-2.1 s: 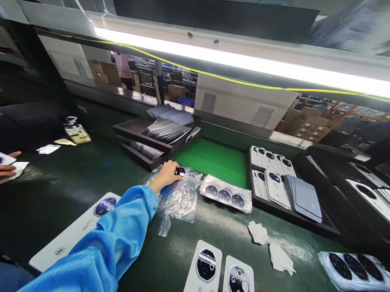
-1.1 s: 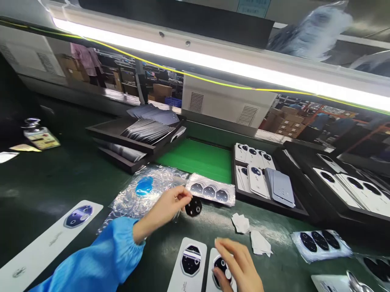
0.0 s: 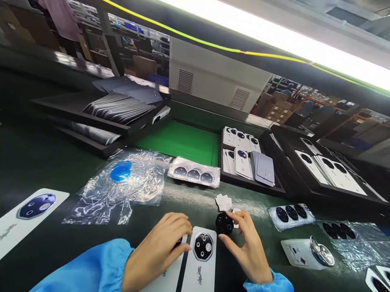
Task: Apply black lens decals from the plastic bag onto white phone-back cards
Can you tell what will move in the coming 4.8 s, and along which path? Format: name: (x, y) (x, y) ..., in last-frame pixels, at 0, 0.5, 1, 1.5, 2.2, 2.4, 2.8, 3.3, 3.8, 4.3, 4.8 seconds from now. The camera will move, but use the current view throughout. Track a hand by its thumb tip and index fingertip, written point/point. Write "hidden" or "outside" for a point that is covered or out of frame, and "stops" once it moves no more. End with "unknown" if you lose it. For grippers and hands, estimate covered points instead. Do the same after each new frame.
black lens decal: (224, 223) (224, 230) (223, 233) (220, 233) (216, 235) (217, 234) (217, 234) (203, 246) stops
left hand: (190, 238)/(193, 235) (197, 255)/(196, 244) (197, 254)/(197, 244) (196, 252)/(196, 246) (193, 251)/(194, 249) (194, 251)/(194, 246) (197, 253)/(195, 247) (194, 251)/(195, 246) (197, 258)/(192, 249) (198, 258)/(195, 247) (193, 254)/(196, 247)
right hand: (222, 231)/(224, 214) (223, 237)/(223, 220) (222, 241)/(223, 222) (220, 240)/(221, 221) (216, 242)/(217, 223) (216, 242)/(217, 223) (217, 244)/(217, 223) (206, 257)/(203, 233) (205, 257)/(203, 232) (205, 258)/(202, 234) (208, 258)/(201, 234)

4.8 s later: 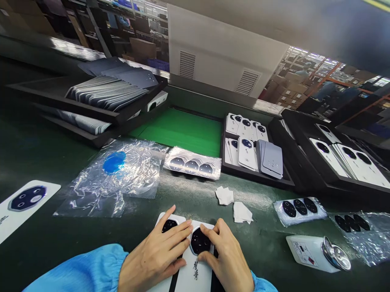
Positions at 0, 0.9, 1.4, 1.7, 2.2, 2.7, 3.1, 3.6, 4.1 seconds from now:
left hand: (188, 252)/(192, 243) (192, 249)/(192, 242) (188, 254)/(192, 242) (190, 260)/(197, 251) (198, 259)/(209, 247) (194, 252)/(206, 232) (193, 249)/(202, 230) (193, 244)/(196, 232) (192, 256)/(196, 242)
right hand: (206, 252)/(199, 229) (213, 256)/(207, 235) (215, 271)/(201, 250) (210, 284)/(201, 272) (211, 281)/(198, 271) (217, 276)/(203, 271) (223, 257)/(209, 238) (219, 258)/(209, 248) (214, 282)/(202, 266)

